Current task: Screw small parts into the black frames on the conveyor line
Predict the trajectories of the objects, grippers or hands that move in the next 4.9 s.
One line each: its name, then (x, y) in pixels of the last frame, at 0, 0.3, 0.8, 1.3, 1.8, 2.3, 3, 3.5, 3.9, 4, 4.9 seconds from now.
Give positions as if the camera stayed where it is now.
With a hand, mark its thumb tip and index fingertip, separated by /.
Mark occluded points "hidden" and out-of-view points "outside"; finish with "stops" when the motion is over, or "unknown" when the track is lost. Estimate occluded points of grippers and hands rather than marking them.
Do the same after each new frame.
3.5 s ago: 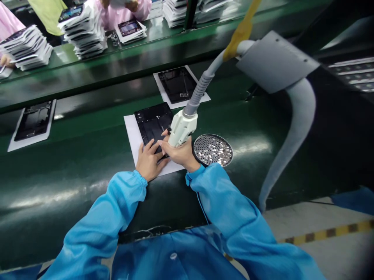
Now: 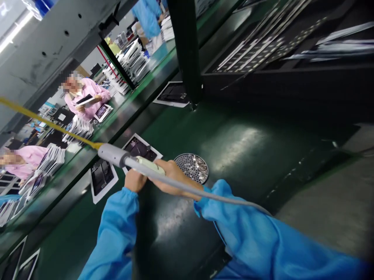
white electric screwdriver: (149, 167) (173, 142) (179, 133) (179, 131) (178, 132) (181, 132) (180, 137) (159, 168) (157, 174) (159, 175) (155, 177)
black frame on white sheet: (139, 152) (146, 173) (147, 177) stops
small circuit board with ribbon cable: hidden (154, 185) (157, 188) (156, 190) (155, 189) (160, 194) (162, 197) stops
left hand: (145, 173)/(146, 173) (156, 200)/(161, 197) (157, 192)/(156, 186) (160, 193)/(159, 192) (156, 192)/(157, 189) (159, 193)/(161, 193) (164, 195)/(164, 197) (166, 196)/(166, 197) (164, 195)/(166, 197) (164, 196)/(166, 197) (161, 194)/(163, 190)
right hand: (150, 178)/(151, 173) (163, 158)/(166, 154) (166, 149)/(166, 142) (167, 147)/(167, 139) (166, 148)/(167, 143) (167, 149)/(167, 143) (161, 156)/(163, 151) (146, 190)/(146, 178) (146, 194)/(148, 186) (148, 195)/(148, 184) (143, 198)/(148, 191)

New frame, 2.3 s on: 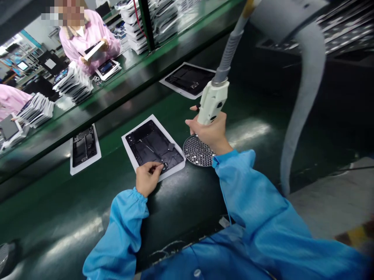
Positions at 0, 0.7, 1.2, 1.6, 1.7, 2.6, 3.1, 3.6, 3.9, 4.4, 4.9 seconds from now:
white electric screwdriver: (212, 103) (218, 104) (181, 136) (174, 142) (175, 144) (167, 147) (208, 98) (203, 102) (201, 102) (202, 103) (172, 136)
right hand: (185, 121)/(189, 113) (182, 125)/(186, 119) (156, 157)/(158, 145) (152, 161)/(157, 154) (153, 163)/(156, 152) (148, 165)/(153, 160) (178, 122)/(184, 114) (179, 120)/(183, 108) (177, 121)/(183, 110) (178, 121)/(184, 111) (149, 159)/(158, 159)

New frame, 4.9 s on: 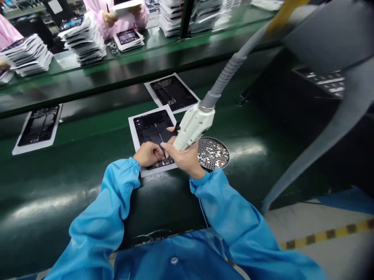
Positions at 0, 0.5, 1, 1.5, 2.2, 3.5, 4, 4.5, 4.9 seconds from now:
white electric screwdriver: (193, 128) (182, 137) (182, 139) (207, 122) (190, 127) (175, 124) (225, 109) (244, 103) (238, 104)
black frame on white sheet: (157, 138) (157, 138) (157, 138) (159, 139) (120, 125) (100, 103) stops
black frame on white sheet: (172, 93) (172, 93) (172, 93) (172, 93) (172, 93) hidden (168, 132) (161, 138) (160, 140)
small circuit board with ribbon cable: (164, 162) (164, 161) (165, 161) (166, 160) (120, 143) hidden hidden hidden hidden
left hand: (164, 158)/(162, 159) (159, 157)/(162, 161) (160, 157)/(161, 161) (146, 144)/(144, 148) (94, 126)/(89, 131) unknown
right hand: (160, 145)/(168, 147) (154, 152)/(160, 147) (155, 154)/(161, 157) (176, 134)/(183, 141) (175, 136)/(180, 135) (176, 140)/(174, 134) (202, 121)/(205, 117) (211, 114)/(216, 109) (207, 114)/(213, 106)

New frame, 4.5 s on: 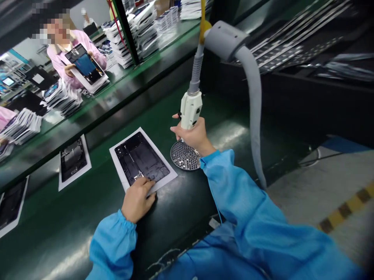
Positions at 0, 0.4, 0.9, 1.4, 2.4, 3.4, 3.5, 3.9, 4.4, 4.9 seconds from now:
white electric screwdriver: (191, 110) (188, 112) (186, 114) (184, 115) (194, 112) (192, 114) (192, 114) (191, 116) (165, 141) (160, 149)
small circuit board with ribbon cable: (139, 177) (140, 176) (139, 176) (139, 174) (151, 181) (151, 183) (152, 183) (149, 176) stops
left hand: (153, 190)/(156, 183) (143, 179)/(144, 175) (139, 178)/(139, 177) (140, 175)/(140, 176) (153, 181)/(153, 180) (154, 181)/(157, 181) (153, 182)/(157, 181) (154, 186)/(157, 183) (155, 178)/(160, 175) (158, 178)/(162, 175)
right hand: (171, 127)/(173, 121) (169, 127)/(172, 119) (169, 128)/(171, 123) (168, 129)/(170, 124) (169, 132)/(171, 125) (168, 134)/(169, 126) (166, 134)/(169, 126) (166, 135)/(170, 126) (145, 160)/(148, 153) (143, 167)/(146, 159)

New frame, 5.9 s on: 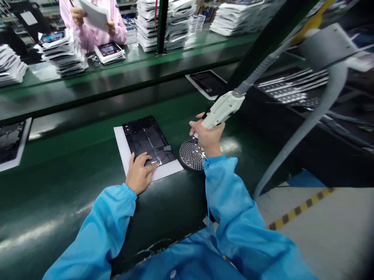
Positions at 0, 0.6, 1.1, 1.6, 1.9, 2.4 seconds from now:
white electric screwdriver: (221, 110) (217, 113) (215, 113) (227, 115) (221, 124) (220, 126)
left hand: (154, 168)/(158, 166) (154, 168)/(158, 166) (154, 168)/(158, 166) (153, 167)/(157, 166) (153, 168)/(156, 165) (190, 158)/(189, 155)
right hand: (191, 122)/(198, 119) (189, 122)/(195, 119) (189, 123)/(194, 120) (192, 126)/(199, 120) (191, 133)/(196, 126) (188, 139)/(192, 129)

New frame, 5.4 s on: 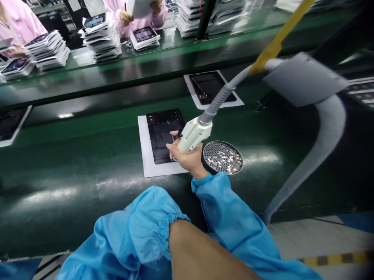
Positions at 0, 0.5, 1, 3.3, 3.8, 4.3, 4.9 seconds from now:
white electric screwdriver: (194, 135) (207, 137) (214, 127) (198, 133) (204, 124) (228, 115) (257, 116)
black frame on white sheet: (212, 88) (212, 88) (212, 88) (212, 88) (215, 80) (214, 99) (212, 135)
right hand: (168, 144)/(171, 136) (177, 141)/(182, 134) (188, 136)/(190, 136) (215, 138)/(190, 148) (213, 137)/(197, 139) (245, 127)/(214, 131) (222, 127)/(230, 124)

